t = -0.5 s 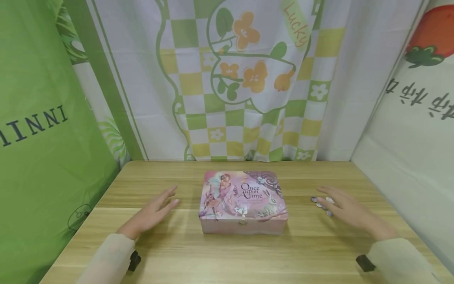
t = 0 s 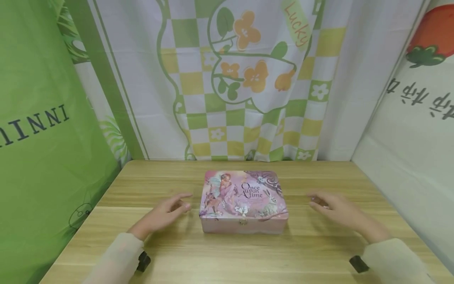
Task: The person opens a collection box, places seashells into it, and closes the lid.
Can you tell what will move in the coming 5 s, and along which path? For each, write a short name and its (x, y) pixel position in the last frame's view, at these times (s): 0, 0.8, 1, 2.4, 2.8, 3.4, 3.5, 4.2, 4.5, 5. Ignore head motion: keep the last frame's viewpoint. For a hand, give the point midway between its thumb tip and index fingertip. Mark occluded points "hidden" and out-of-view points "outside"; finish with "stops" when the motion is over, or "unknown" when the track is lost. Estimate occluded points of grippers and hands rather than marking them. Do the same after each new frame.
left hand: (195, 198) (206, 199) (206, 199) (206, 199) (206, 200) (206, 200) (206, 200) (204, 190) (205, 195) (205, 194)
right hand: (308, 198) (289, 209) (281, 214) (254, 236) (245, 232) (244, 232) (244, 232) (244, 221) (244, 220) (253, 219)

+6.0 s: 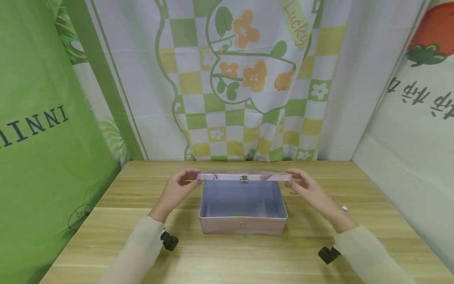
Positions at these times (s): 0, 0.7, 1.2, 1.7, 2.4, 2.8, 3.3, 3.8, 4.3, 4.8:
pink tin box with hinged lid: (243, 201) (243, 195) (243, 190) (243, 187) (243, 183) (243, 182) (241, 183) (241, 185) (242, 186) (241, 190)
left hand: (205, 176) (207, 163) (208, 158) (210, 160) (210, 159) (210, 158) (211, 161) (211, 163) (212, 166) (211, 172)
right hand: (288, 176) (285, 163) (282, 157) (280, 157) (279, 158) (277, 157) (276, 159) (276, 159) (276, 162) (275, 165)

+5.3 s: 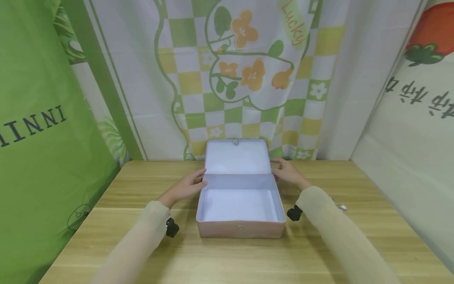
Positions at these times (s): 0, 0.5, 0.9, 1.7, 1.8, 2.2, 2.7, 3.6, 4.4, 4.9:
white seashell: hidden hidden hidden (329, 200) (329, 200) (329, 200) (329, 200) (325, 192) (292, 176) (262, 171)
left hand: (211, 176) (208, 198) (206, 202) stops
right hand: (274, 164) (274, 164) (274, 165) (293, 175) (297, 177) (315, 188) (329, 197) (324, 192) (293, 176) (264, 172)

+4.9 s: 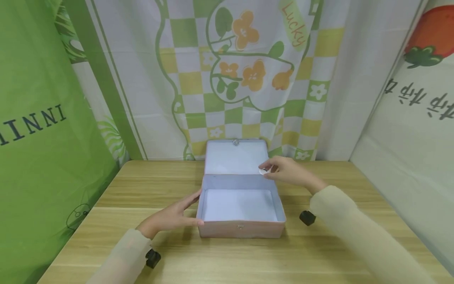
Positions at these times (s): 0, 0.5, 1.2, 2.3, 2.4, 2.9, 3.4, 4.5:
white seashell: (262, 171) (239, 174) (228, 185) (248, 198) stops
right hand: (264, 172) (242, 175) (231, 186) (233, 185) (234, 184) (253, 178) (280, 180) (311, 197)

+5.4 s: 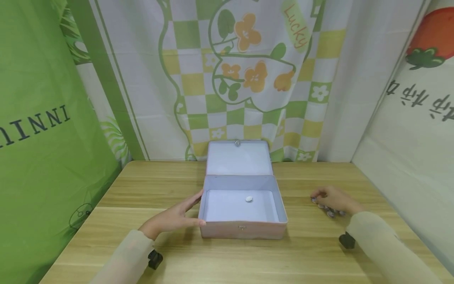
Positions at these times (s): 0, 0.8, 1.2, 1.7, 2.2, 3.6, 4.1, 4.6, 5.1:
purple-gray seashell: (314, 200) (311, 189) (302, 181) (276, 174) (243, 176) (224, 197) stops
right hand: (314, 199) (310, 188) (301, 179) (277, 173) (246, 176) (233, 190) (238, 186) (256, 185) (287, 183)

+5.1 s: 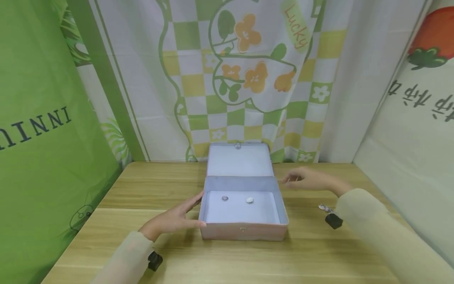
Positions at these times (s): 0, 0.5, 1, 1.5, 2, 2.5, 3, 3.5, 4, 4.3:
small pale lilac seashell: (321, 207) (321, 207) (321, 207) (321, 207) (319, 205) (314, 195) (302, 188) (275, 183) (248, 182) (240, 184)
right hand: (287, 184) (313, 195) (320, 203) (320, 206) (319, 204) (314, 196) (302, 189) (277, 183) (252, 183) (244, 184)

